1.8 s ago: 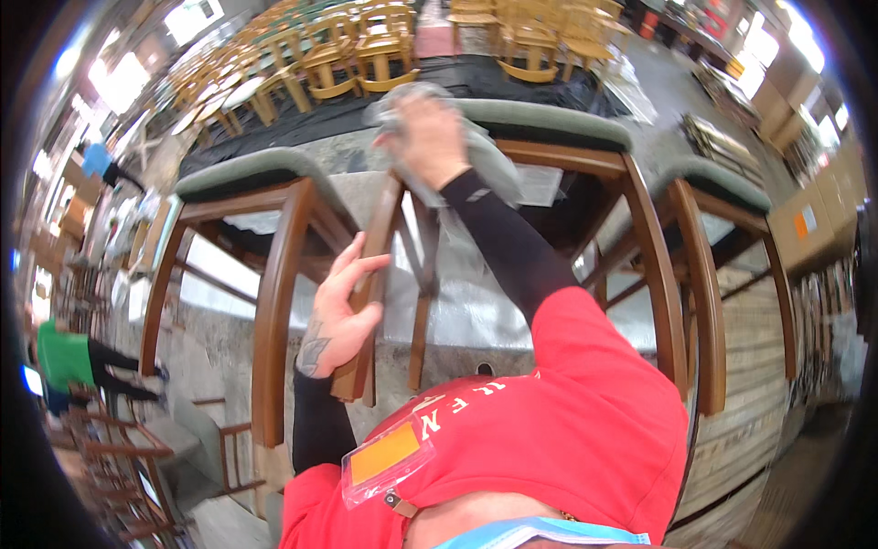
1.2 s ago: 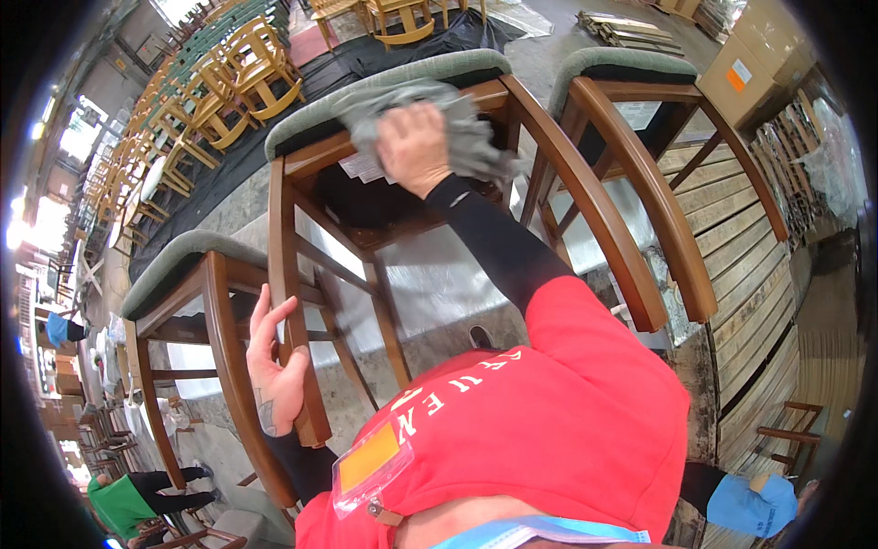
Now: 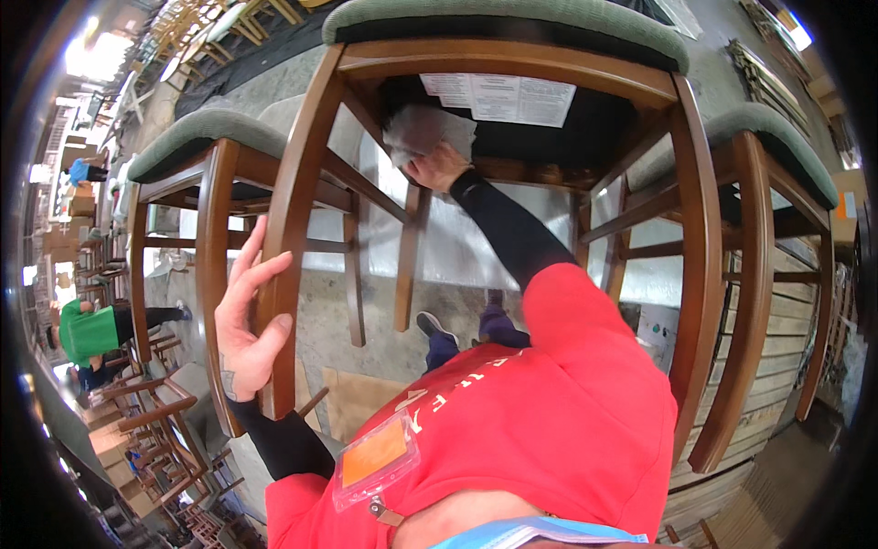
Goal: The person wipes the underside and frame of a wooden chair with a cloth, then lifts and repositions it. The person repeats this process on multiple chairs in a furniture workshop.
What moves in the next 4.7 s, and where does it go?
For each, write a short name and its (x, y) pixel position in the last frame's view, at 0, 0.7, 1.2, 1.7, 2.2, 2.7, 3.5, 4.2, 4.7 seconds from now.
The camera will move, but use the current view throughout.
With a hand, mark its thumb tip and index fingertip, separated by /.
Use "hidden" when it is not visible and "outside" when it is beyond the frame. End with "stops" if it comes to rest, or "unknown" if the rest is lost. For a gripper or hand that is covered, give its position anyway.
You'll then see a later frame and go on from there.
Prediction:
grey cloth: (428, 133) (445, 192) (467, 211) (479, 285) stops
wooden chair with green cushion: (497, 151) (485, 151) (502, 154) (527, 147) (475, 129) stops
wooden chair with green cushion: (734, 213) (734, 213) (734, 213) (734, 213) (753, 230) (760, 238) (771, 269) (814, 387) (811, 388)
left hand: (278, 333)/(285, 268) (278, 332)/(289, 265) (273, 306)/(283, 240) (268, 234)/(274, 189) (431, 361)/(443, 352) (641, 188)/(618, 190) (699, 218)/(683, 209) unknown
right hand: (395, 172)/(396, 157) (439, 204)/(443, 196) (438, 235)/(439, 230) (725, 336)/(699, 299) (755, 381)/(749, 372) (775, 412)/(763, 383) (841, 323)/(836, 317) (788, 422)/(787, 411) (760, 432)/(755, 425)

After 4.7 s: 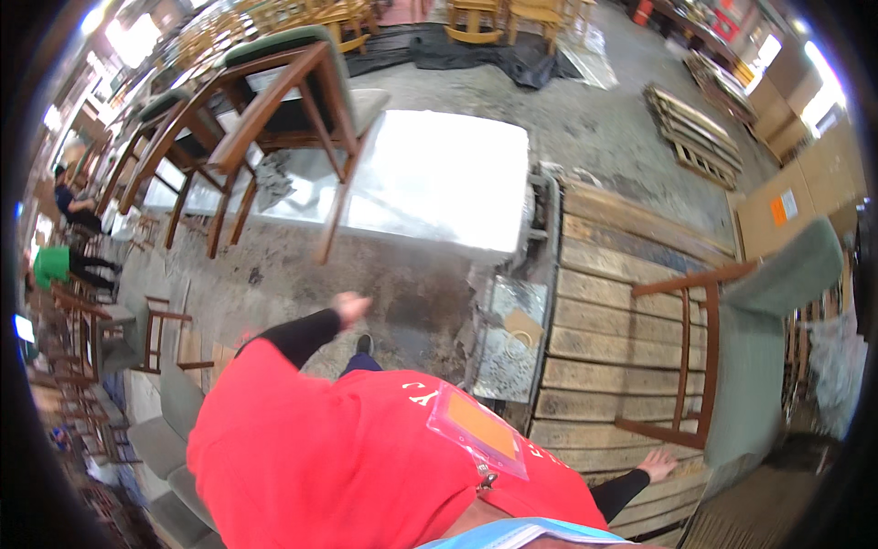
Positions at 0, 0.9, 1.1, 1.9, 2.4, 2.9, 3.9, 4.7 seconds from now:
wooden chair with green cushion: (288, 110) (287, 136) (298, 134) (443, 129) (435, 122) (447, 93) stops
wooden chair with green cushion: (178, 137) (178, 137) (178, 137) (178, 137) (178, 137) (178, 137) (207, 162) (235, 153)
left hand: (380, 303)/(370, 313) (194, 172)/(191, 172) (193, 174)/(196, 174) (302, 167)/(302, 167) (306, 149)/(316, 164) (192, 225)/(202, 226) (141, 192)/(140, 194) (164, 207)/(165, 207)
right hand: (685, 463)/(679, 458) (309, 98)/(302, 110) (306, 107)/(304, 112) (562, 125)/(537, 125) (577, 152)/(547, 139) (348, 255)/(354, 253) (184, 180)/(192, 183) (233, 147)/(238, 154)

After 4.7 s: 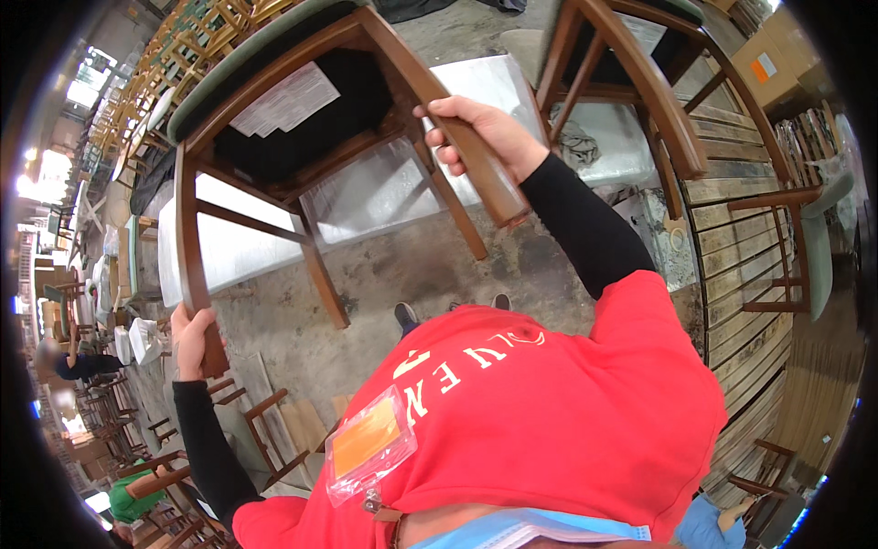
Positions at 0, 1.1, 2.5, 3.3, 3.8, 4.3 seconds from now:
grey cloth: (576, 144) hidden (601, 79) (548, 31) (565, 61) (565, 73)
wooden chair with green cushion: (313, 144) (444, 58) (404, 72) (395, 70) (389, 66) (399, 70)
left hand: (207, 308)/(205, 305) (281, 142)/(276, 160) (329, 152)/(327, 121) (314, 154)/(316, 119) (314, 165)/(319, 129) (312, 148)/(315, 128)
right hand: (434, 105)/(426, 119) (589, 125)/(588, 110) (594, 110)/(599, 59) (551, 43)/(567, 17) (545, 45)/(566, 26) (563, 53)/(581, 38)

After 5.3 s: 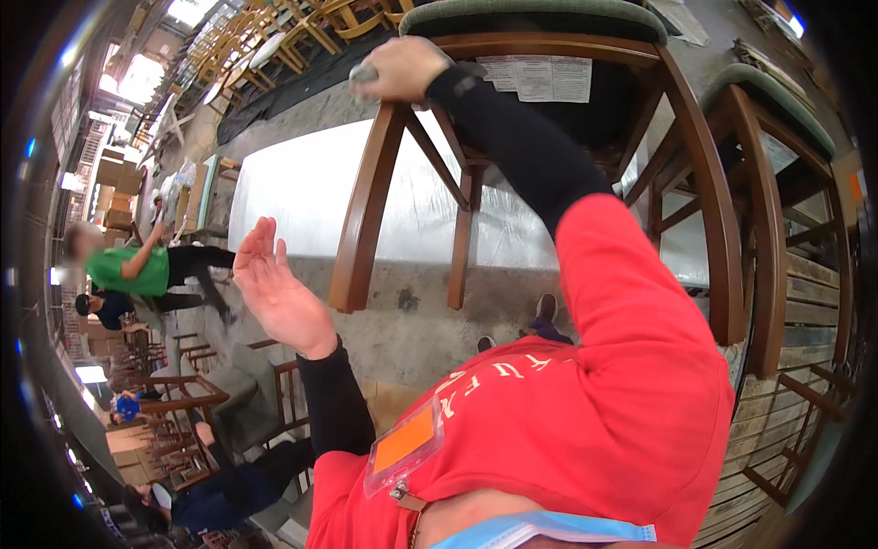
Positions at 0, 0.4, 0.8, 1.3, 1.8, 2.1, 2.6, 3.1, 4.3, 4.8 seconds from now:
grey cloth: (365, 77) (385, 213) (427, 174) (408, 145) (387, 128) (451, 195) (653, 132) (650, 141) (621, 88) (599, 79)
wooden chair with green cushion: (542, 130) (542, 130) (507, 120) (507, 140) (492, 132) (504, 130) (534, 133) (523, 130) (530, 116) (524, 115)
left hand: (231, 289)/(243, 245) (241, 291)/(267, 230) (352, 300)/(384, 250) (391, 308)/(381, 261) (383, 315)/(377, 272) (392, 295)/(386, 255) (378, 284)/(374, 252) (370, 275)/(361, 256) (360, 288)/(358, 271) (371, 281)/(360, 263)
right hand: (342, 116)/(352, 100) (393, 228)/(398, 187) (405, 195)/(429, 160) (383, 163)/(415, 134) (373, 148)/(398, 117) (438, 208)/(455, 184) (634, 128)/(654, 123) (628, 151)/(639, 142) (616, 82)/(639, 87) (593, 74)/(622, 80)

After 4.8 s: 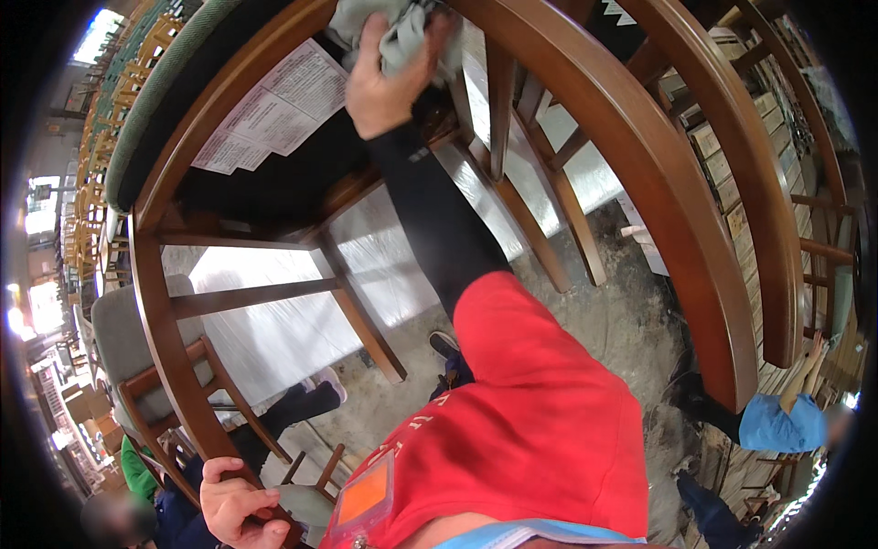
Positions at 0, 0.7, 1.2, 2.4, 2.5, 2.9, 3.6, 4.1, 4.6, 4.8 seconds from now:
grey cloth: (398, 33) (455, 129) (440, 65) (356, 213) (348, 300) (358, 324) (221, 60) (234, 54) (247, 220) (265, 205)
wooden chair with green cushion: (316, 165) (332, 146) (315, 161) (327, 150) (327, 150) (327, 150) (327, 150) (311, 171) (314, 171) (329, 158)
left hand: (285, 524)/(265, 497) (283, 523)/(265, 498) (290, 523)/(271, 498) (209, 434)/(197, 426) (289, 402)/(250, 379) (337, 355)/(317, 324) (169, 485)/(168, 445) (280, 475)/(256, 470) (279, 496)/(257, 470) (281, 498)/(254, 474)
right hand: (383, 33)/(435, 14) (462, 124)/(471, 115) (400, 59)/(442, 52) (353, 188)/(358, 169) (326, 252)/(333, 224) (412, 267)/(401, 260) (187, 187)/(167, 146) (221, 125)/(224, 99) (240, 244)/(225, 222) (276, 243)/(261, 229)

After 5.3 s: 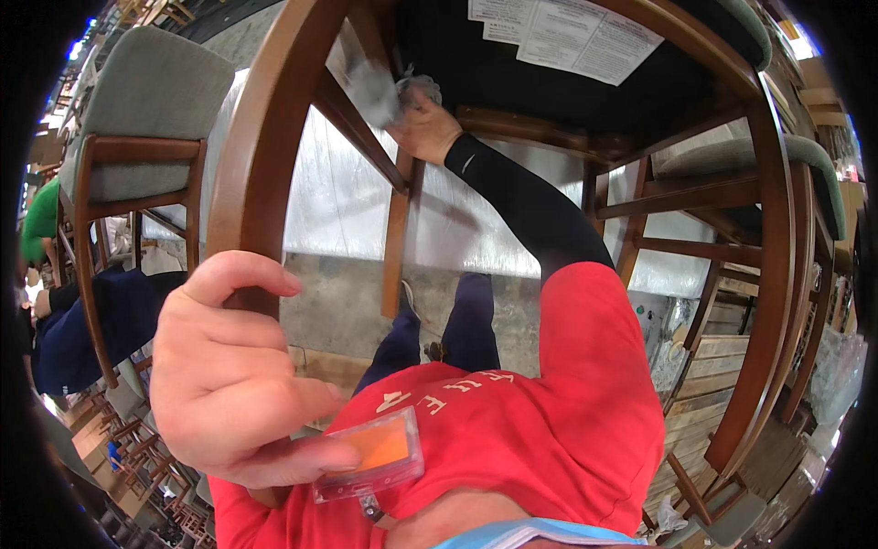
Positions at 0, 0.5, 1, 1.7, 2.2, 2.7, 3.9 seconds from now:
grey cloth: (387, 93) (444, 147) (412, 144) (477, 127) (557, 146) (598, 135) (479, 122)
wooden chair with green cushion: (535, 96) (514, 94) (513, 92) (534, 94) (541, 101) (535, 99) (529, 90)
left hand: (361, 462)/(308, 390) (380, 465)/(318, 388) (357, 474)/(302, 398) (362, 446)/(309, 380) (350, 430)/(299, 370) (325, 415)/(281, 365) (353, 420)/(305, 381)
right hand: (398, 133)/(390, 124) (480, 144)/(482, 138) (420, 165)/(413, 161) (465, 141)/(469, 137) (530, 149)/(536, 148) (588, 145)/(597, 143) (465, 131)/(482, 118)

